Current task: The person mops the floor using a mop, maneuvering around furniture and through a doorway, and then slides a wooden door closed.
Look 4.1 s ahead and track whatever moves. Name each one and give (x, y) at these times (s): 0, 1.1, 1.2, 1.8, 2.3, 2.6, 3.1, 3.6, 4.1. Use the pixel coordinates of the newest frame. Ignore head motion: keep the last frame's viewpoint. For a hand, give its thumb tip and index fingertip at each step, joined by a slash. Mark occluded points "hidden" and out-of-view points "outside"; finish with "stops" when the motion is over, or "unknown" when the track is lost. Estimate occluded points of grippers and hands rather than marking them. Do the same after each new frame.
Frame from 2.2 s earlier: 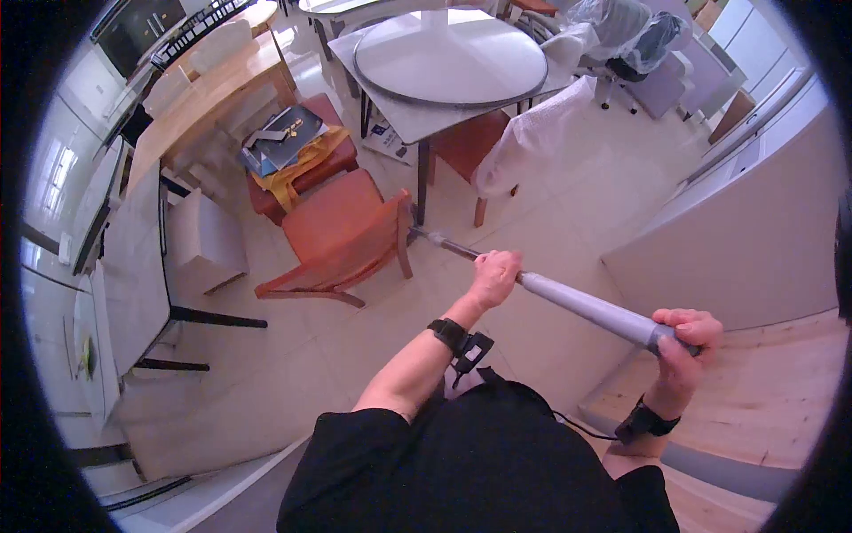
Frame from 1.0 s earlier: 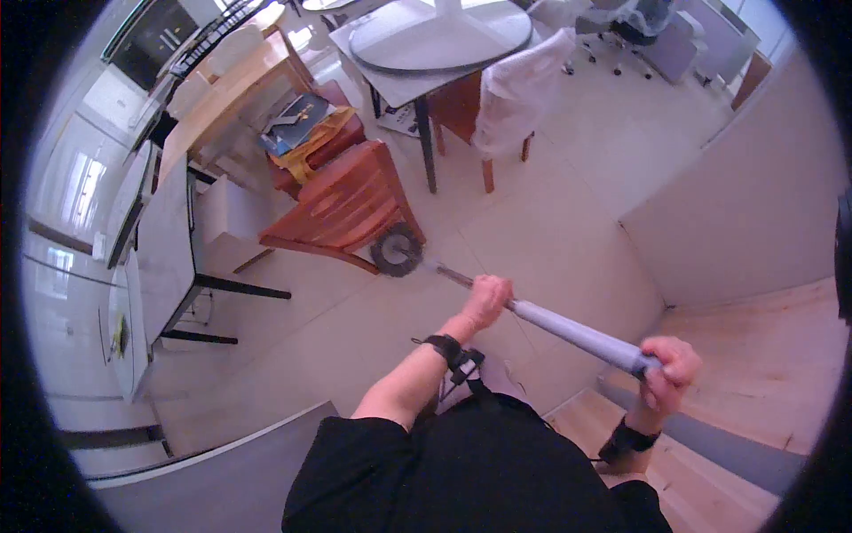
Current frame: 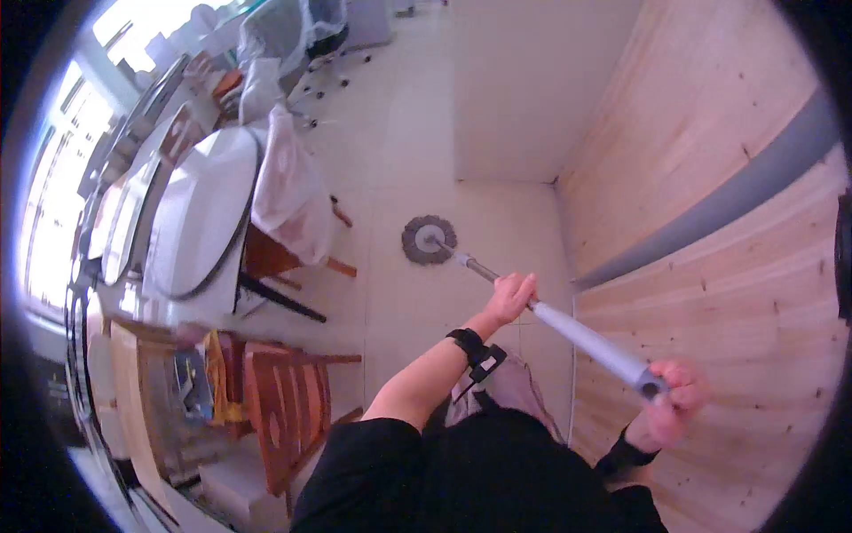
spin mop with grey handle: (543, 310) outside outside outside (551, 482) (545, 482) outside outside outside
left hand: (532, 278)/(530, 299) (554, 531)/(543, 530) outside outside (550, 444)/(558, 443) (548, 437)/(549, 432) outside outside outside
right hand: (657, 397)/(674, 405) outside unknown

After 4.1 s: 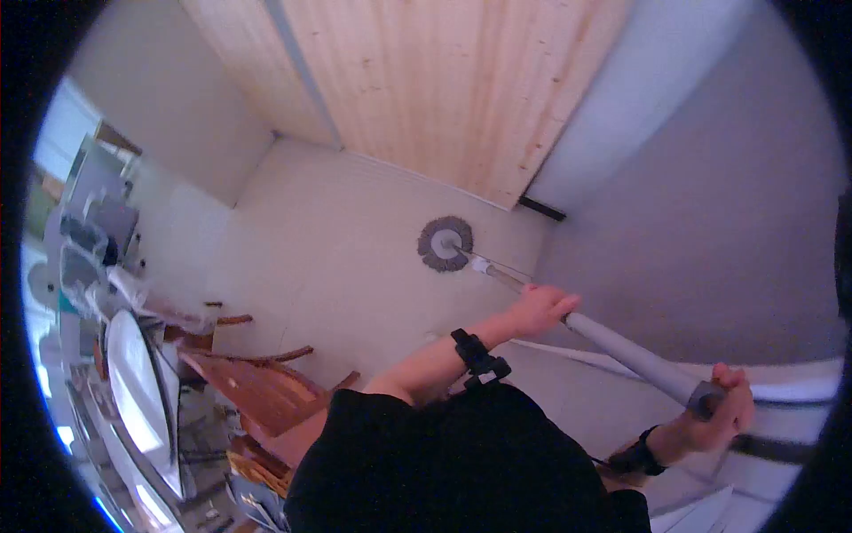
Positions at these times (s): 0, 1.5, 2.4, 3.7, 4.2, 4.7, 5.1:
spin mop with grey handle: (580, 324) (574, 403) (333, 256) (258, 105) (264, 90) (203, 165) (237, 105)
left hand: (575, 300)/(562, 315) (542, 370)/(544, 368) (330, 243)/(343, 249) (267, 125)/(266, 123) (269, 90)/(276, 100) (211, 178)/(217, 183) (246, 116)/(253, 123)
right hand: (737, 398)/(738, 378) (696, 408)/(703, 397) (385, 259)/(378, 250) (276, 64)/(277, 58) (290, 46)/(290, 44) (215, 106)/(213, 101) (264, 41)/(263, 34)

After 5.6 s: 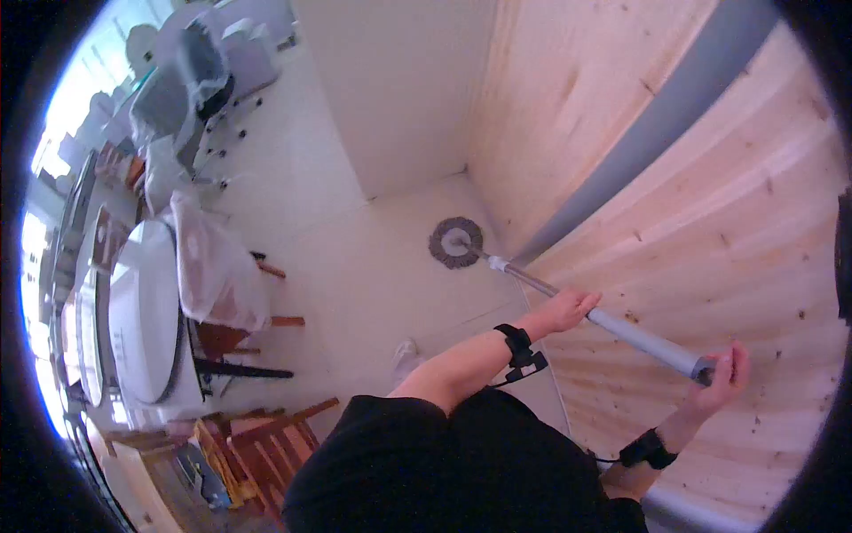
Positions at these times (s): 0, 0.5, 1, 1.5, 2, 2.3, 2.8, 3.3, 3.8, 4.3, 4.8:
spin mop with grey handle: (600, 317) (405, 313) (596, 371) (542, 471) (394, 514) outside outside (540, 512) (518, 361) (533, 496) outside
left hand: (599, 297)/(584, 312) (390, 295)/(395, 307) (588, 351)/(577, 358) (544, 443)/(536, 441) (391, 475)/(395, 473) (464, 520)/(458, 518) outside (547, 485)/(542, 480) (515, 331)/(516, 325) (533, 469)/(533, 463) outside
right hand: (726, 357)/(732, 347) (490, 307)/(489, 293) (718, 423)/(726, 406) (671, 526)/(689, 509) outside outside outside outside (539, 433)/(540, 434) outside outside

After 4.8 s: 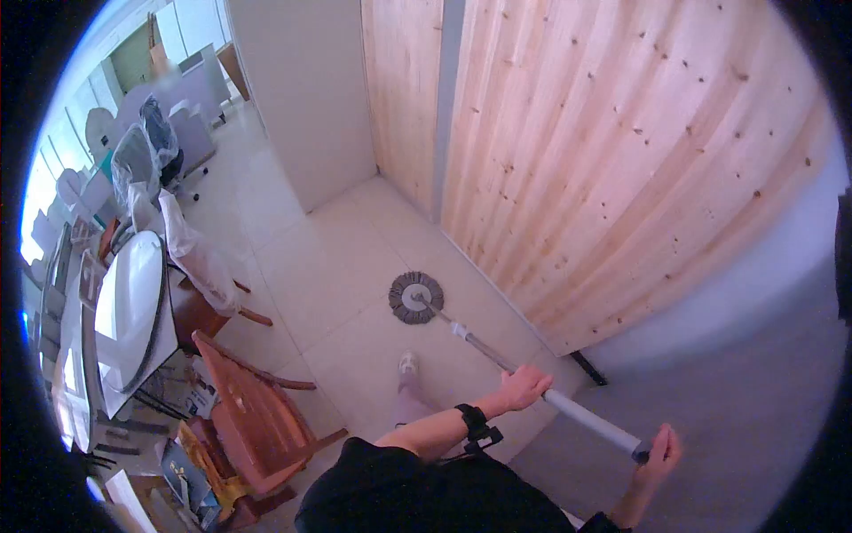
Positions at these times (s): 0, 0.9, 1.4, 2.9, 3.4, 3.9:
spin mop with grey handle: (555, 397) (406, 232) (491, 339) (404, 272) (516, 381) (401, 301)
left hand: (549, 382)/(542, 388) (404, 228)/(405, 234) (484, 325)/(478, 331) (401, 263)/(404, 270) (501, 370)/(499, 378) (397, 293)/(403, 299)
right hand: (663, 435)/(666, 428) (438, 244)/(441, 247) (581, 362)/(594, 354) (447, 282)/(451, 284) (660, 372)/(663, 355) (485, 310)/(488, 301)

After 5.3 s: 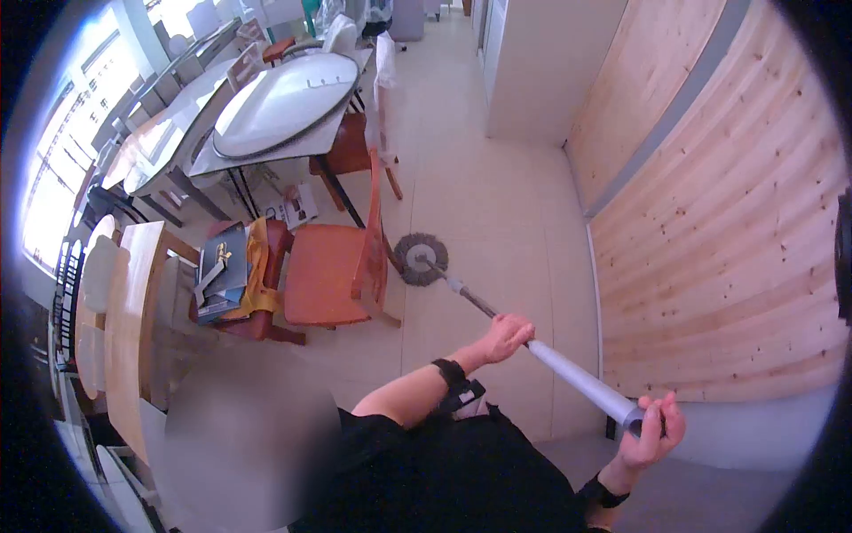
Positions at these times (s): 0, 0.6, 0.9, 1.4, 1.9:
spin mop with grey handle: (539, 349) (474, 288) (477, 277) (559, 365) (556, 411)
left hand: (531, 330)/(527, 339) (469, 275)/(468, 275) (471, 261)/(468, 270) (552, 346)/(543, 352) (547, 384)/(537, 386)
right hand: (651, 411)/(657, 403) (540, 334)/(541, 325) (547, 319)/(547, 309) (728, 393)/(747, 375) (707, 460)/(722, 445)

